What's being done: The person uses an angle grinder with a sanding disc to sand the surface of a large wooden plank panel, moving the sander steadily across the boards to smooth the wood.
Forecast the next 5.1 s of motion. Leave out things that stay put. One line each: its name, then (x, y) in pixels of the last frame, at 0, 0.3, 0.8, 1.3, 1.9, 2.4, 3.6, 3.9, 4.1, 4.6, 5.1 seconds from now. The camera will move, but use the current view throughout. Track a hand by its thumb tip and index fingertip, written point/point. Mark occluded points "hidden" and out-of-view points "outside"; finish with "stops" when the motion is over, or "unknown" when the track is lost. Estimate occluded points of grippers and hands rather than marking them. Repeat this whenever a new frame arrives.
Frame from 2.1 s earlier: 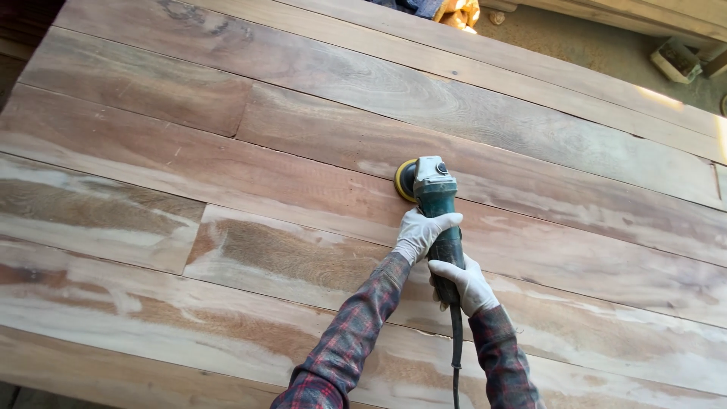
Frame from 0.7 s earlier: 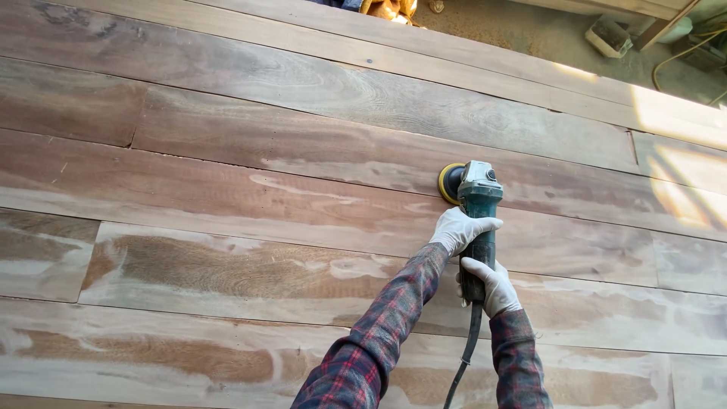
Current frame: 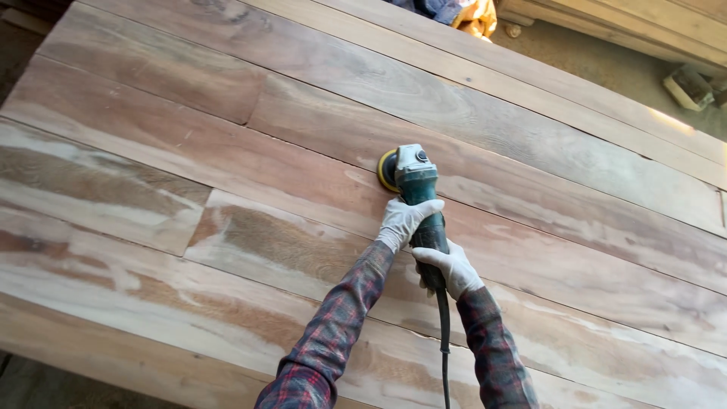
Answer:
teal angle grinder with yellow sanding disc: (421, 202) (371, 184) (477, 210) (500, 223) (462, 213) (437, 207) (556, 240) (555, 239) (525, 230) (437, 191) (411, 198)
left hand: (439, 204)/(430, 201) (388, 182)/(380, 185) (494, 213)/(475, 211) (523, 231)/(504, 229) (481, 218)/(465, 215) (458, 214)/(442, 214) (582, 248)/(556, 240) (579, 249)/(553, 242) (549, 239)/(527, 232) (456, 196)/(447, 194) (423, 199)/(406, 203)
right hand: (419, 251)/(419, 248) (370, 230)/(375, 231) (470, 257)/(469, 259) (492, 270)/(487, 272) (457, 262)/(457, 262) (433, 257)/(436, 257) (549, 288)/(544, 288) (546, 287)/(539, 287) (517, 278)/(512, 281) (431, 241)/(433, 241) (409, 250)/(412, 246)

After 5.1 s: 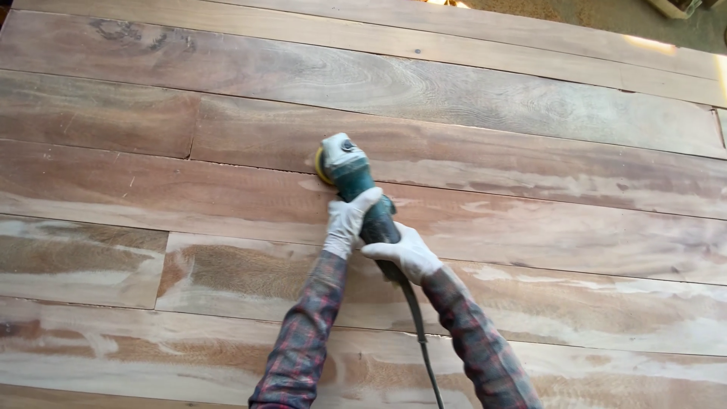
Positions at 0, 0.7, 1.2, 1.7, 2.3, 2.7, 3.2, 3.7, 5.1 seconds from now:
teal angle grinder with yellow sanding disc: (361, 193) (511, 200) (387, 192) (416, 197) (492, 198) (382, 175) (468, 190) (477, 189) (355, 185)
left hand: (375, 192)/(363, 197) (536, 206)/(513, 202) (406, 193)/(399, 193) (435, 194)/(425, 194) (519, 204)/(494, 202) (401, 175)/(391, 177) (489, 193)/(472, 190) (499, 196)/(478, 193) (370, 186)/(366, 184)
right hand: (366, 250)/(372, 244) (508, 253)/(508, 254) (394, 249)/(399, 244) (425, 252)/(428, 246) (493, 253)/(491, 252) (386, 234)/(390, 228) (463, 245)/(463, 242) (471, 246)/(472, 242) (351, 243)/(361, 236)

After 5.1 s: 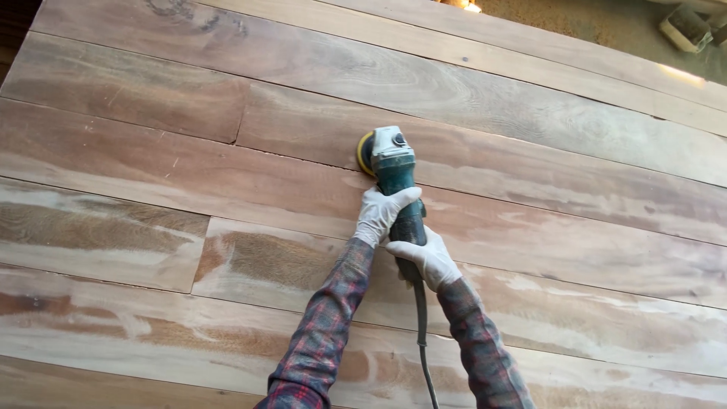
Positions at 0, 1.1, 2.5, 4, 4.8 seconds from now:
teal angle grinder with yellow sanding disc: (399, 189) (565, 209) (438, 196) (490, 208) (382, 186)
left hand: (415, 191)/(406, 188) (592, 216)/(561, 215) (459, 201)/(445, 199) (515, 214)/(493, 208) (400, 188)/(394, 188)
right hand: (391, 245)/(397, 238) (558, 261)/(552, 261) (437, 252)/(439, 249) (486, 263)/(485, 258) (384, 242)/(391, 238)

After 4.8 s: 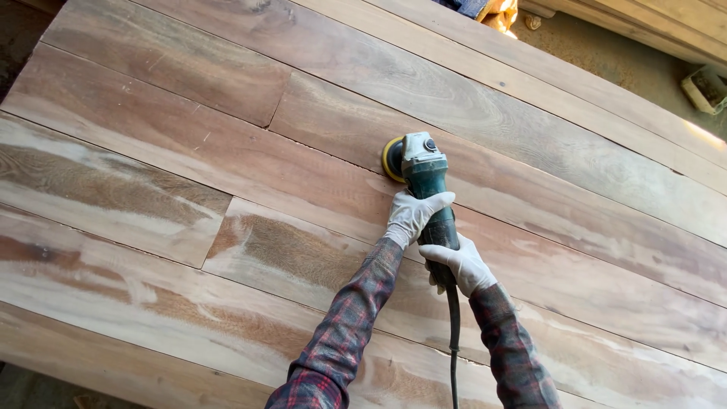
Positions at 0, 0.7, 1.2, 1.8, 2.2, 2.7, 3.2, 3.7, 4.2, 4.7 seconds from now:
teal angle grinder with yellow sanding disc: (429, 193) (542, 234) (471, 217) (549, 232) (581, 251) (480, 210) (406, 192) (504, 230) (575, 258) (506, 234)
left hand: (449, 198)/(438, 197) (565, 244)/(538, 237) (491, 227)/(472, 218) (573, 244)/(549, 238) (607, 264)/(578, 258) (503, 219)/(484, 213) (468, 214)/(456, 216) (520, 237)/(503, 230) (603, 272)/(574, 258) (532, 245)/(510, 232)
right hand: (425, 249)/(429, 246) (526, 284)/(522, 285) (459, 272)/(459, 268) (530, 282)/(527, 282) (560, 298)/(552, 300) (469, 263)/(467, 264) (405, 246)/(409, 239) (496, 284)/(494, 281) (555, 305)/(547, 306) (496, 289)/(492, 285)

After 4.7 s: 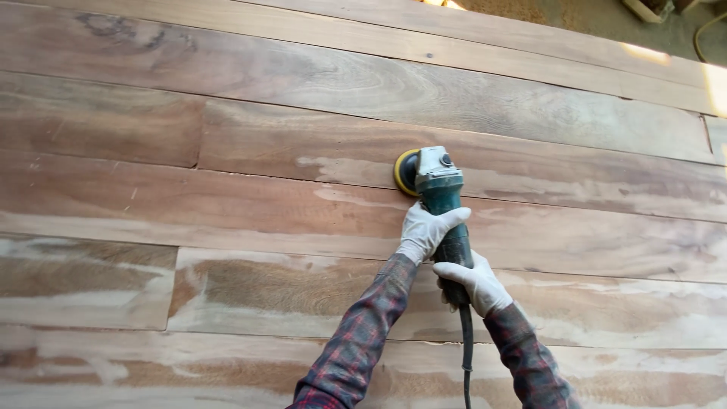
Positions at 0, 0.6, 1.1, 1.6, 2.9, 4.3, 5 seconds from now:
teal angle grinder with yellow sanding disc: (442, 208) (496, 215) (515, 221) (397, 202) (539, 227) (388, 193) (457, 193)
left hand: (465, 213)/(449, 204) (521, 222)/(501, 212) (542, 228)/(520, 218) (420, 204)/(406, 200) (561, 235)/(535, 226) (415, 193)/(403, 191) (480, 197)/(461, 193)
right hand: (440, 265)/(441, 261) (490, 271)/(490, 270) (510, 274)/(507, 272) (402, 259)/(405, 255) (529, 279)/(523, 276) (387, 250)/(394, 246) (456, 249)/(456, 246)

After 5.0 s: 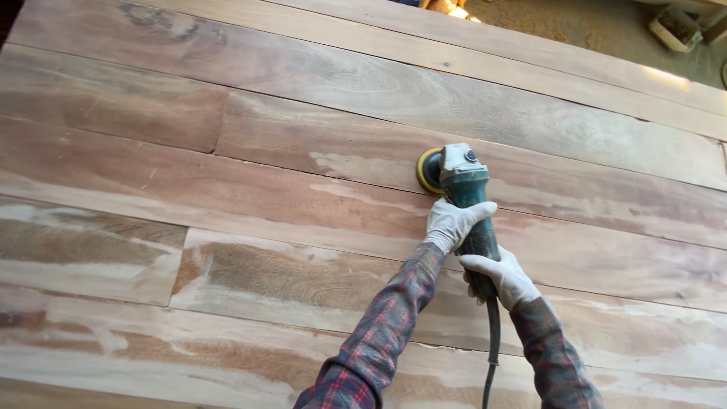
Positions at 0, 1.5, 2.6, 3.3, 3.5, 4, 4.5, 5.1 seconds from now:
teal angle grinder with yellow sanding disc: (468, 203) (422, 205) (392, 207) (451, 218) (500, 226) (528, 231) (485, 222) (456, 216)
left hand: (491, 208)/(472, 204) (440, 207)/(432, 204) (411, 208)/(399, 207) (472, 221)/(457, 216) (523, 232)/(503, 227) (552, 239)/(529, 232) (510, 229)/(490, 222) (478, 221)/(463, 215)
right hand: (465, 258)/(465, 256) (417, 261)/(423, 257) (393, 264)/(400, 261) (447, 274)/(449, 273) (493, 279)/(493, 278) (521, 284)/(517, 281) (483, 277)/(482, 275) (453, 271)/(455, 269)

